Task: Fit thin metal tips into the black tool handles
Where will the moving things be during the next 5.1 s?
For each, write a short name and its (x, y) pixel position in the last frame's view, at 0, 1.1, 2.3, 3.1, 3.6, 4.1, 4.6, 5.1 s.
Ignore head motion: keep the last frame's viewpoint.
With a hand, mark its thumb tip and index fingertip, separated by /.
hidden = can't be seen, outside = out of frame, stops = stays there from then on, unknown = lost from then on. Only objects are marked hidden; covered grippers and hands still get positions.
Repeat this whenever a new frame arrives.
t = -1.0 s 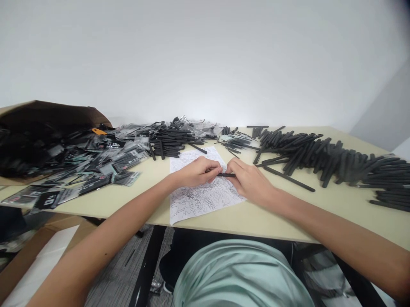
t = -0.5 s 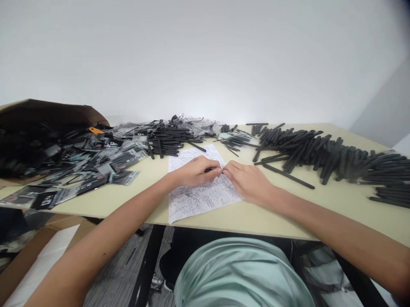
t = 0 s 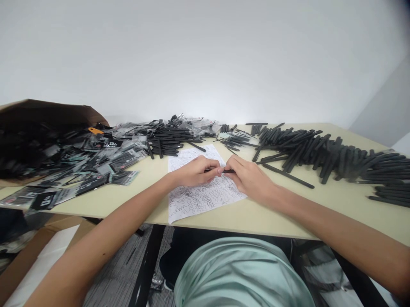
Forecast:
black pen-like tool handle: (224, 171) (220, 169) (214, 166) (201, 160) (194, 156) (190, 151) (192, 145) (195, 151)
thin metal-tipped rod: hidden hidden (222, 166) (219, 162) (226, 154) (239, 150) hidden hidden
left hand: (223, 172)/(217, 179) (224, 177)/(224, 168) (220, 168)/(216, 170) (213, 161)/(209, 165) (203, 158)/(198, 161) (194, 153)/(195, 153) (195, 149)/(195, 143) (207, 152)/(206, 149)
right hand: (228, 173)/(228, 175) (229, 172)/(227, 172) (230, 168)/(226, 171) (233, 163)/(232, 166) (243, 158)/(242, 160) (251, 155)/(253, 158) (246, 156)/(247, 161) (246, 154)/(241, 155)

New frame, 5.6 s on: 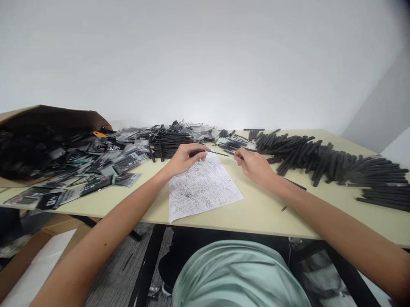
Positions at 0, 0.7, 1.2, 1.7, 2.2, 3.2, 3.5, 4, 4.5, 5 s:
black pen-like tool handle: (197, 152) (199, 163) (202, 167) (196, 156) (199, 161) (217, 169) (217, 171) (217, 172) (219, 159) (219, 158)
thin metal-tipped rod: (222, 153) (218, 163) (216, 171) hidden hidden hidden hidden hidden hidden hidden
left hand: (207, 154)/(211, 151) (211, 166)/(210, 166) (214, 174)/(213, 171) (209, 160)/(207, 160) (212, 165)/(210, 166) (217, 175)/(218, 167) (220, 178)/(221, 172) (218, 175)/(219, 171) (214, 162)/(213, 158) (214, 160)/(213, 158)
right hand: (243, 160)/(236, 160) (236, 163)/(231, 166) (222, 174)/(220, 177) (230, 168)/(224, 168) (228, 168)/(224, 167) (225, 174)/(223, 173) (225, 174)/(222, 174) (225, 171)/(225, 180) (234, 161)/(232, 161) (233, 159)/(232, 152)

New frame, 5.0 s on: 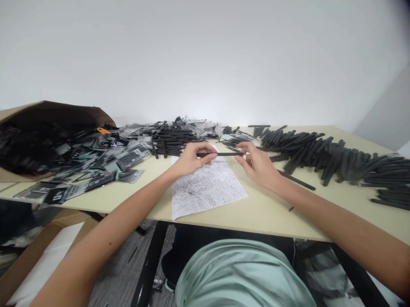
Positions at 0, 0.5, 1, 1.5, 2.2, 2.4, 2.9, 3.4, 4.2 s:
black pen-like tool handle: (223, 154) (224, 156) (223, 159) (221, 160) (223, 162) (224, 161) (222, 162) (220, 170) (334, 132)
left hand: (218, 157)/(217, 155) (218, 160)/(217, 156) (219, 164)/(217, 158) (219, 163)/(218, 161) (220, 166)/(217, 163) (220, 163)/(216, 164) (214, 166)/(213, 158) (180, 147)/(179, 145) (174, 140)/(171, 145)
right hand: (238, 156)/(237, 148) (240, 153)/(239, 161) (239, 154)/(242, 171) (235, 160)/(239, 169) (232, 159)/(237, 171) (232, 163)/(235, 167) (234, 162)/(241, 174) (232, 172)/(238, 177) (336, 146)/(344, 139)

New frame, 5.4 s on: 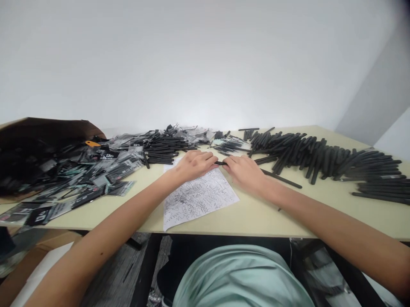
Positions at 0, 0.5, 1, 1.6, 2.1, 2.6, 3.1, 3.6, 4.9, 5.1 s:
black pen-like tool handle: (220, 163) (217, 170) (217, 173) (223, 169) (219, 174) (218, 172) stops
left hand: (219, 166)/(213, 162) (217, 173)/(216, 168) (217, 174)/(217, 174) (206, 172)/(208, 171) (218, 176)/(219, 173) (219, 175)/(218, 168) (217, 175)/(214, 170) (216, 170)/(211, 173) (213, 168)/(207, 175) (215, 175)/(215, 164)
right hand: (225, 167)/(226, 167) (222, 172)/(221, 173) (223, 174)/(222, 177) (228, 170)/(230, 175) (223, 175)/(221, 179) (222, 175)/(221, 177) (222, 176)/(219, 176) (222, 175)/(219, 176) (223, 173)/(221, 173) (224, 173)/(222, 174)

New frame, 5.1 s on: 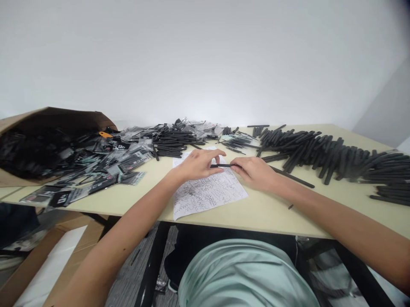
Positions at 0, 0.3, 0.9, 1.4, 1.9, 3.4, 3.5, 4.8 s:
black pen-like tool handle: (224, 165) (226, 166) (224, 166) (226, 163) (217, 154) (204, 150) (203, 151) (215, 157)
thin metal-tipped rod: hidden hidden hidden hidden (232, 157) (225, 149) (224, 148) hidden
left hand: (224, 169)/(224, 158) (221, 166)/(221, 165) (223, 174)/(225, 159) (220, 161)/(216, 167) (212, 154)/(212, 153) (209, 144)/(209, 144) (207, 142)/(206, 143) (213, 159)/(213, 157)
right hand: (233, 167)/(230, 169) (233, 168)/(230, 169) (233, 168)/(231, 169) (234, 166)/(231, 167) (243, 161)/(239, 164) (242, 154)/(240, 156) (243, 154)/(240, 154) (244, 153)/(249, 155)

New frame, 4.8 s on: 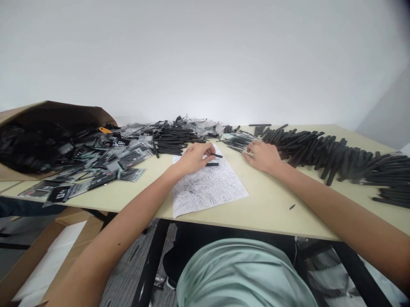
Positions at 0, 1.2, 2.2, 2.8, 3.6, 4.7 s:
black pen-like tool handle: (216, 155) (209, 144) (217, 159) (216, 161) (207, 150) (207, 151)
thin metal-tipped rod: (237, 149) (228, 146) (228, 160) (225, 165) hidden hidden
left hand: (214, 157)/(214, 155) (214, 146)/(216, 138) (223, 164)/(228, 162) (224, 167)/(226, 166) (219, 152)/(218, 155) (220, 154)/(219, 156)
right hand: (245, 152)/(250, 154) (241, 153)/(236, 152) (235, 161)/(233, 161) (230, 167)/(229, 168) (238, 161)/(236, 159) (236, 159)/(232, 160)

